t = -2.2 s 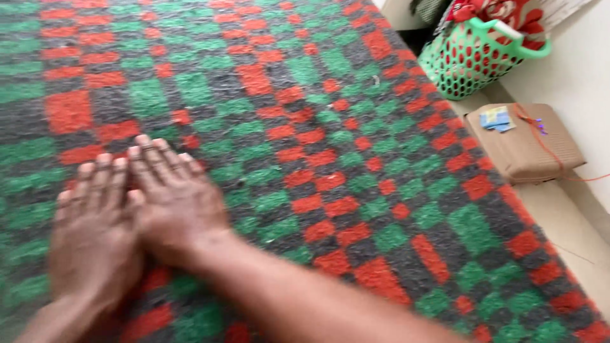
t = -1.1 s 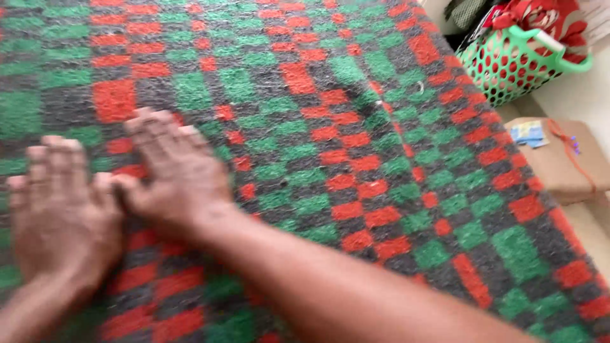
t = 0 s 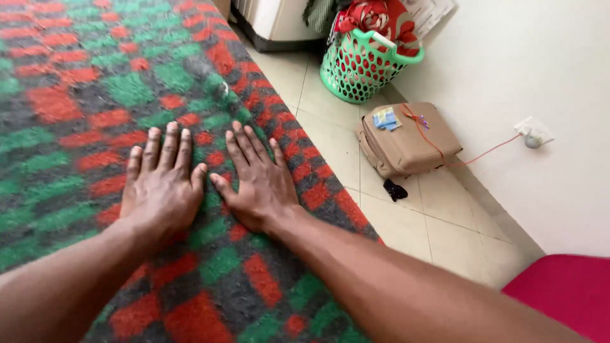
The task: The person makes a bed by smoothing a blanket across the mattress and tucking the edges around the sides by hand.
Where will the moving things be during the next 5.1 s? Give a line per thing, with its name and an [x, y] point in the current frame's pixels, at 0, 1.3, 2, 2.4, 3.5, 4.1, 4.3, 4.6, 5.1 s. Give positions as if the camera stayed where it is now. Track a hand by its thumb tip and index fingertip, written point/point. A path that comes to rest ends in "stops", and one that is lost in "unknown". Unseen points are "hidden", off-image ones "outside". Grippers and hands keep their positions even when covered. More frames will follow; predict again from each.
red, green and grey checkered blanket: [143, 152] [193, 165] [198, 167] [182, 150] [86, 229] [123, 162] [128, 156] [98, 179] [51, 191]
left hand: [202, 165]/[185, 124] [268, 172]/[250, 139] [272, 162]/[244, 131] [198, 190]/[164, 169] [157, 299]/[112, 265] [204, 262]/[160, 246] [205, 263]/[160, 250] [197, 331]/[148, 320] [137, 205]/[77, 219]
right hand: [214, 174]/[231, 127] [280, 125]/[277, 138] [268, 115]/[261, 83] [228, 194]/[223, 151] [213, 200]/[227, 158] [212, 237]/[205, 184] [225, 245]/[206, 197] [241, 289]/[195, 271] [123, 184]/[72, 159]

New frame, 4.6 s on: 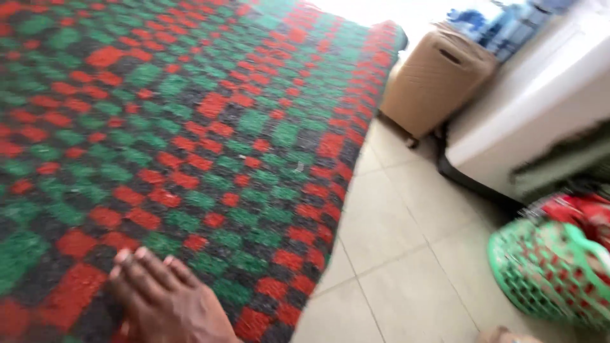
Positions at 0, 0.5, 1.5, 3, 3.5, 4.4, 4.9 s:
red, green and grey checkered blanket: [181, 152] [152, 139] [210, 91] [270, 42] [274, 37] [292, 23] [273, 14]
left hand: [110, 301]/[112, 256] [174, 183]/[146, 162] [226, 135]/[196, 116] [307, 64]/[278, 47] [314, 54]/[288, 37] [329, 34]/[315, 20] [260, 37]/[244, 34]
right hand: [134, 308]/[136, 256] [184, 165]/[183, 133] [232, 118]/[222, 90] [292, 41]/[284, 28] [300, 30]/[296, 13] [324, 12]/[314, 11] [306, 34]/[289, 15]

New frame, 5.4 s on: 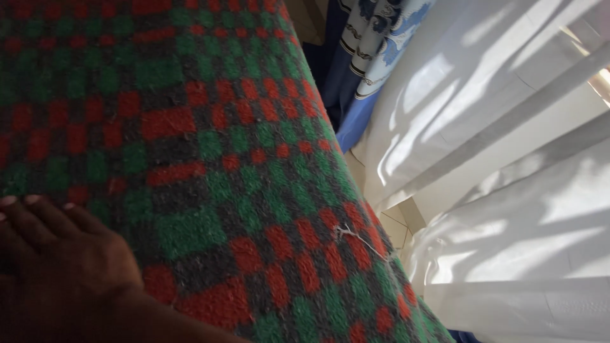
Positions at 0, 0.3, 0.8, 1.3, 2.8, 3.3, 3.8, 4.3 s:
red, green and grey checkered blanket: [191, 171] [165, 146] [184, 111] [174, 86] [120, 50] [135, 25] [145, 36] [169, 33]
right hand: outside/[3, 218] [242, 126]/[260, 91] [227, 145]/[212, 112] [260, 142]/[256, 104] [120, 71]/[111, 37] [207, 56]/[200, 32] [244, 67]/[247, 33] [260, 64]/[273, 41]

